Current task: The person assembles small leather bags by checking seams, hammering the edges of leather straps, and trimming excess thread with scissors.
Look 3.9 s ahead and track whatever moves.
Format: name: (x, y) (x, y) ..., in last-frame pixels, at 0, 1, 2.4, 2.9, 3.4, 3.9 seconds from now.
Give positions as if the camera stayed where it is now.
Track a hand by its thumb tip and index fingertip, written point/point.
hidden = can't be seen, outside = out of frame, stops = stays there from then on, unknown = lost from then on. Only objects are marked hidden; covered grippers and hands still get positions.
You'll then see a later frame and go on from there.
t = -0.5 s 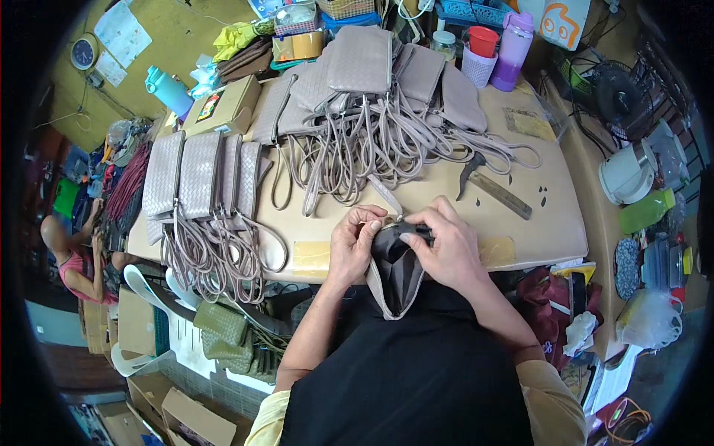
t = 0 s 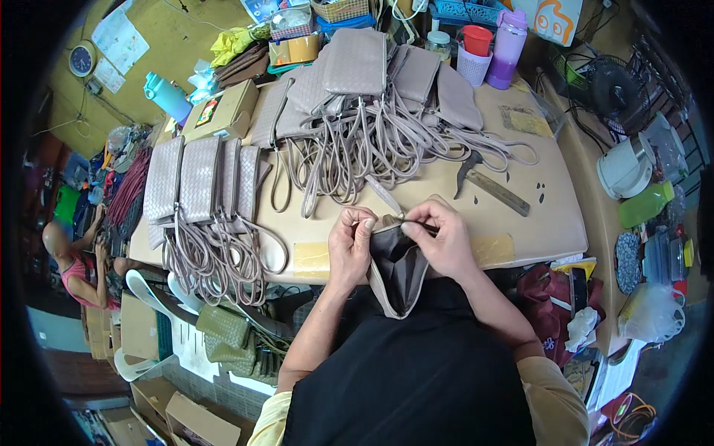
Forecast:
small black thread snips: (422, 226) (408, 229) (430, 217) (435, 199) (418, 232) (453, 204)
left hand: (373, 221)/(370, 222) (378, 228)/(365, 208) (380, 229)/(383, 220) (381, 228)/(384, 213) (378, 227)/(380, 212) (386, 245)/(383, 231)
right hand: (400, 233)/(408, 218) (399, 236)/(405, 225) (408, 216)/(410, 211) (407, 202)/(417, 195) (410, 241)/(414, 223) (451, 209)/(457, 195)

